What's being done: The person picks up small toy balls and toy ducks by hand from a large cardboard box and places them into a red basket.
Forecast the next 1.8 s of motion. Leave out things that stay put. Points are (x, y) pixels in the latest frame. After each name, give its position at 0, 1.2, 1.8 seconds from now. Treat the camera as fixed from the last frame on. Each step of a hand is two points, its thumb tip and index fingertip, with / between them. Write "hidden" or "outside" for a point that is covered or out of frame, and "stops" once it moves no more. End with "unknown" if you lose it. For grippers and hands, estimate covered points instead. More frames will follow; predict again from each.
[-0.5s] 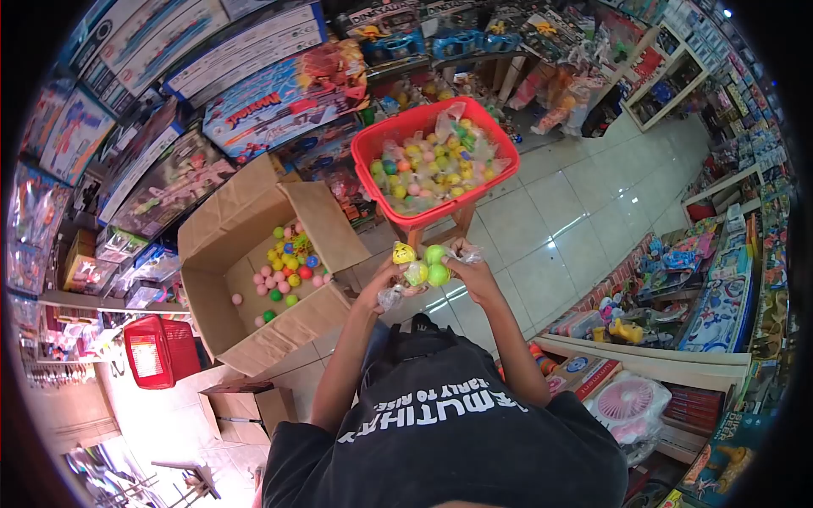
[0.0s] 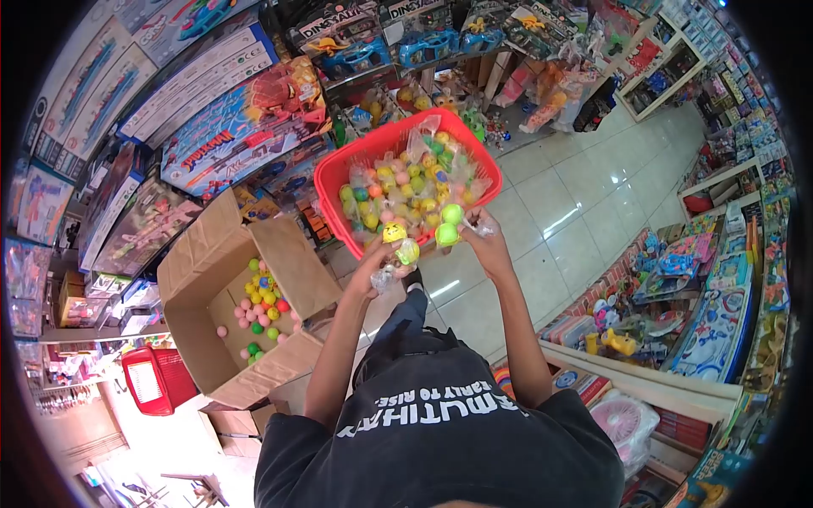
small plastic bag of yellow toy balls: (399, 245) (395, 167) (382, 168)
small plastic bag of green toy balls: (451, 225) (407, 162) (413, 154)
left hand: (396, 244)/(403, 231) (399, 164)/(399, 167) (386, 173)/(388, 172)
right hand: (459, 228)/(466, 225) (417, 167)/(413, 147) (415, 160)/(415, 150)

